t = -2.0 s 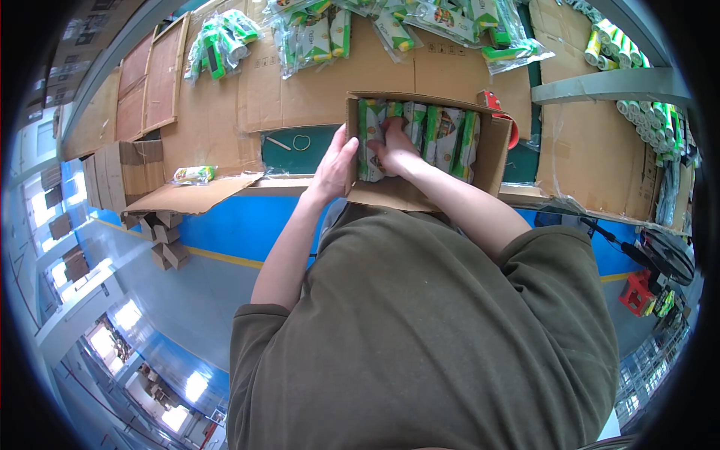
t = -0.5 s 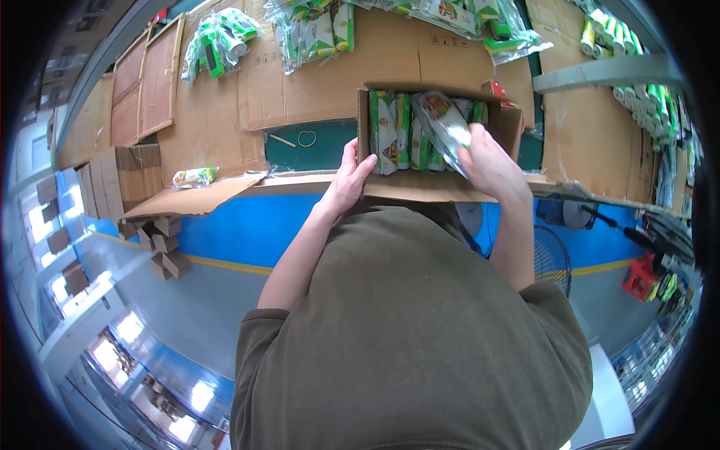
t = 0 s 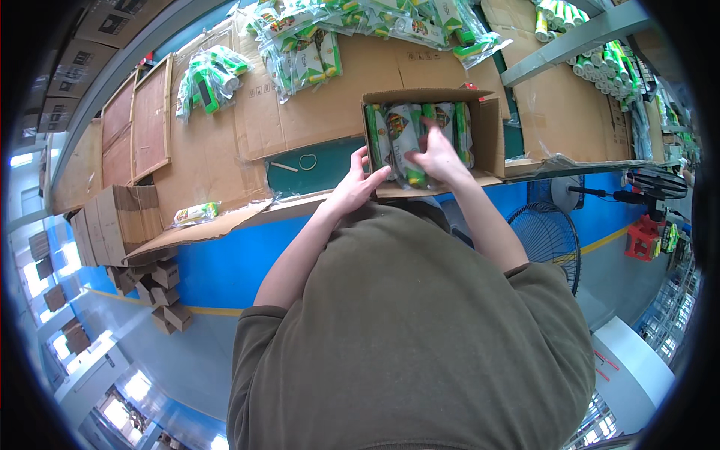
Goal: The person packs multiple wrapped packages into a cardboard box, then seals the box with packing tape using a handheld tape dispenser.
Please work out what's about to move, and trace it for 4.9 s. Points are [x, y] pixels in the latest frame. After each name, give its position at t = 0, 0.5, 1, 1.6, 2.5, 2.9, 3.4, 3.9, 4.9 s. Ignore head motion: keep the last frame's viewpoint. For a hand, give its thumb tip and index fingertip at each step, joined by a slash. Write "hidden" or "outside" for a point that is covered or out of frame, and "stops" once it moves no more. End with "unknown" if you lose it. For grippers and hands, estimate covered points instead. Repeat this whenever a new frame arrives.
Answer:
green and white wrapped package: [285, 70] [285, 70] [285, 70] [282, 70] [452, 147] [419, 138] [429, 135] [419, 135] [418, 129]
left hand: [387, 168]/[367, 148] [385, 166]/[363, 142] [374, 119]/[359, 119] [285, 89]/[284, 94] [353, 144]/[337, 130] [399, 163]/[364, 132] [410, 164]/[411, 156] [404, 164]/[402, 157] [297, 99]/[278, 85]
right hand: [407, 155]/[420, 130] [397, 151]/[409, 130] [390, 134]/[407, 137] [429, 145]/[441, 144] [436, 138]/[440, 150] [412, 146]/[429, 134] [424, 139]/[444, 127] [412, 141]/[425, 135] [435, 131]/[445, 122]

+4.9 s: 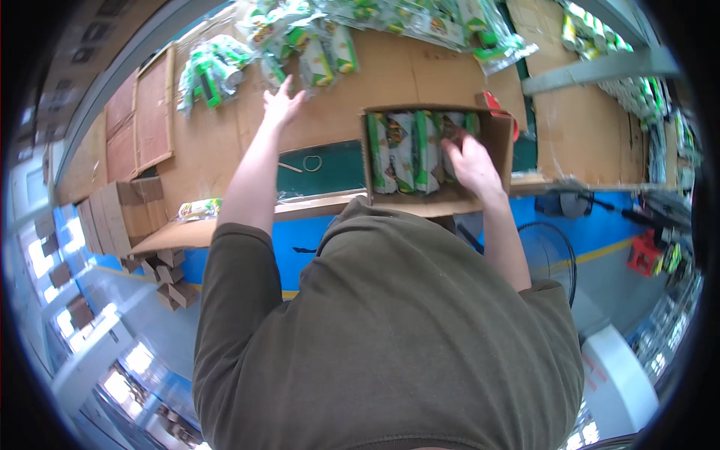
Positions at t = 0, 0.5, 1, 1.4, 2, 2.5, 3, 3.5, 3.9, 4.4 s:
green and white wrapped package: [272, 71] [260, 81] [327, 205] [464, 202] [446, 156] [440, 151] [468, 158] [447, 145] [442, 148] [441, 147]
left hand: [301, 95]/[282, 79] [271, 91]/[254, 82] [291, 206]/[283, 177] [353, 173]/[332, 136] [389, 193]/[362, 144] [387, 192]/[360, 148] [387, 192]/[360, 148] [391, 194]/[362, 144] [389, 195]/[366, 144] [368, 162]/[358, 147]
right hand: [444, 143]/[456, 131] [482, 154]/[482, 134] [354, 217]/[345, 163] [448, 196]/[456, 169] [443, 167]/[424, 162] [446, 141]/[453, 130] [465, 129]/[467, 129] [436, 129]/[462, 118] [437, 147]/[449, 147] [437, 148]/[449, 144]

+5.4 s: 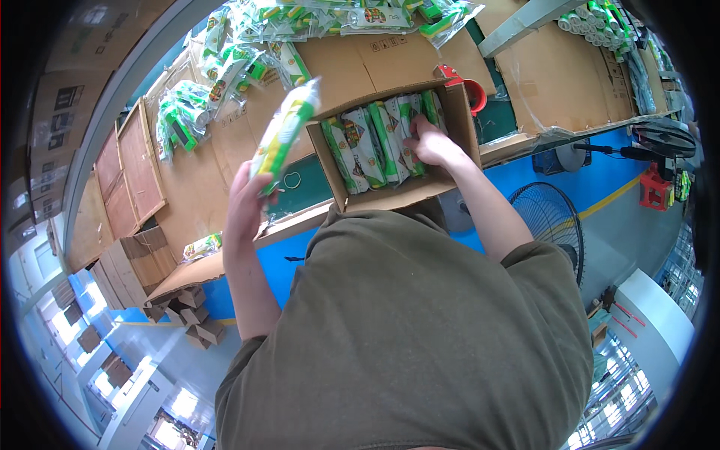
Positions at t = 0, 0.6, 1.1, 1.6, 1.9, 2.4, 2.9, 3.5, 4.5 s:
green and white wrapped package: [282, 133] [412, 145] [429, 134] [420, 129] [415, 130] stops
green and white wrapped package: [292, 64] [292, 64] [292, 64] [292, 64] [292, 64] [292, 64] [274, 70] [376, 141] [428, 147]
left hand: [268, 175]/[271, 163] [396, 131]/[382, 99] [410, 168]/[410, 137] [406, 172]/[411, 144] [396, 165]/[399, 149] [300, 100]/[283, 85] [264, 95]/[267, 99] [306, 133]/[328, 139] [411, 161]/[421, 134]
right hand: [401, 141]/[413, 135] [406, 122]/[403, 129] [418, 134]/[411, 130] [415, 135]/[426, 123] [409, 130]/[422, 114] [412, 136]/[426, 116] [412, 157]/[424, 123] [429, 109]/[424, 118] [418, 125]/[415, 133]

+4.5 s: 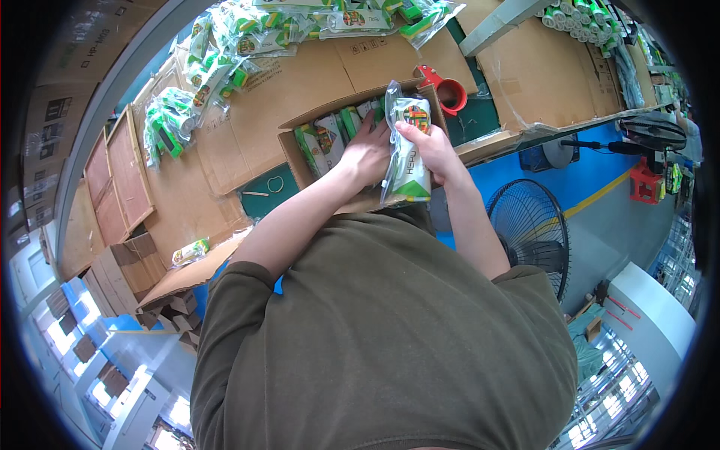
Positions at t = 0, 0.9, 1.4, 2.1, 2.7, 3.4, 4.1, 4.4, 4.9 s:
green and white wrapped package: [408, 146] [416, 121] [417, 123] [417, 118] [419, 126] hidden hidden hidden hidden
left hand: [394, 161]/[404, 134] [392, 159]/[408, 144] [392, 155]/[411, 144] [394, 156]/[408, 143] [296, 145]/[287, 135] [320, 138]/[294, 131] [326, 154]/[301, 144] [333, 112]/[322, 120] [365, 127]/[349, 111]
right hand: [399, 125]/[396, 132] [421, 135]/[427, 93] [427, 144]/[425, 111] [424, 123]/[417, 98] [453, 90]/[438, 87] [403, 114]/[405, 89] [405, 130]/[404, 92] [412, 129]/[404, 93] [365, 113]/[361, 106]

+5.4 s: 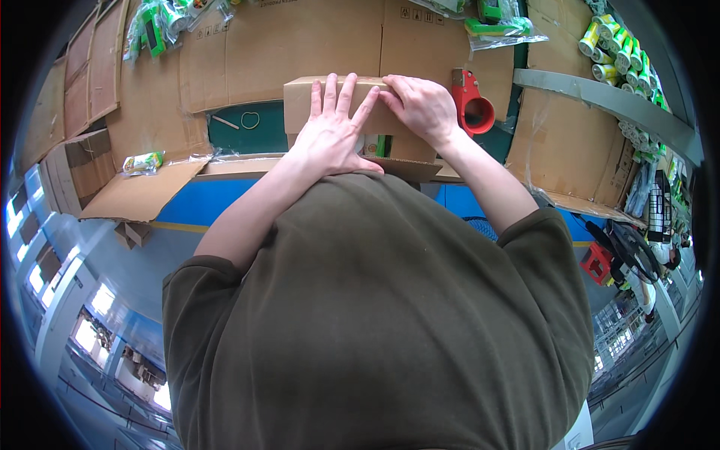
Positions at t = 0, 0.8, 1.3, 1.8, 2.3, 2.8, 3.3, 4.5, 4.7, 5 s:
cardboard box: [362, 125] [363, 130] [364, 123] [360, 127] [366, 127] [369, 124] [356, 129] [345, 127] stops
red tape dispenser: [474, 105] [474, 105] [474, 105] [474, 105] [487, 113] [386, 145] [382, 142] [328, 137] stops
left hand: [381, 162]/[375, 87] [379, 128]/[392, 100] [359, 108]/[357, 84] [355, 101]/[353, 77] [358, 98]/[355, 74] [364, 97]/[362, 72] [326, 104]/[341, 101] [289, 122]/[290, 126] [278, 110]/[285, 115] [293, 118]/[303, 112]
right hand: [382, 95]/[392, 85] [403, 128]/[435, 89] [376, 85]/[382, 83] [432, 89]/[447, 85] [487, 123]/[492, 117] [386, 165]/[394, 139] [384, 162]/[393, 138] [326, 154]/[369, 137] [327, 153]/[372, 136] [330, 153]/[375, 133]

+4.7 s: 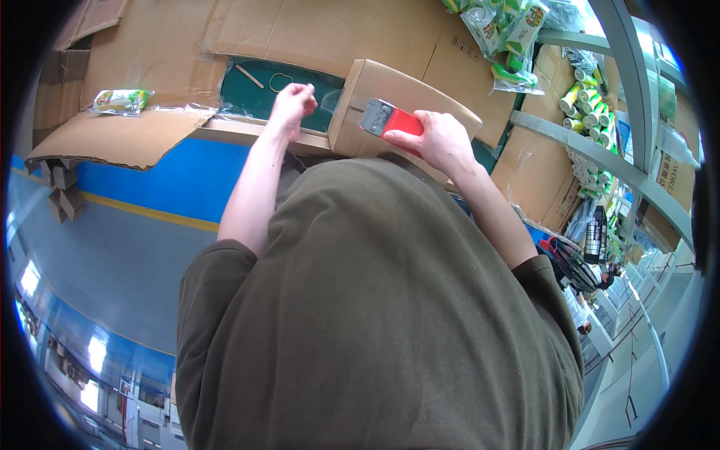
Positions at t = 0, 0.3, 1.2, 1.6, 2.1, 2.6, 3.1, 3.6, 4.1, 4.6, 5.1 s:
cardboard box: [403, 119] [403, 119] [407, 118] [406, 118] [406, 118] [414, 115] [417, 123] [422, 127] stops
red tape dispenser: [393, 121] [394, 121] [386, 119] [388, 119] [391, 117] [389, 130] [452, 167] [487, 183] [480, 174] [486, 167] [486, 174]
left hand: [313, 83]/[315, 90] [343, 93]/[344, 92] [340, 91]/[339, 98] [338, 87]/[326, 80] [378, 49]/[390, 48] [447, 101]/[448, 104] [443, 98]/[445, 101] [439, 98]/[442, 102] [439, 93]/[440, 97] [439, 86]/[434, 88] [438, 94]/[436, 95]
right hand: [385, 137]/[417, 134] [385, 138]/[418, 133] [378, 137]/[413, 130] [379, 136]/[415, 132] [385, 133]/[417, 131] [385, 147]/[413, 140] [452, 179]/[469, 167] [482, 196]/[497, 190] [477, 184]/[490, 179] [481, 176]/[490, 172] [482, 184]/[493, 178]

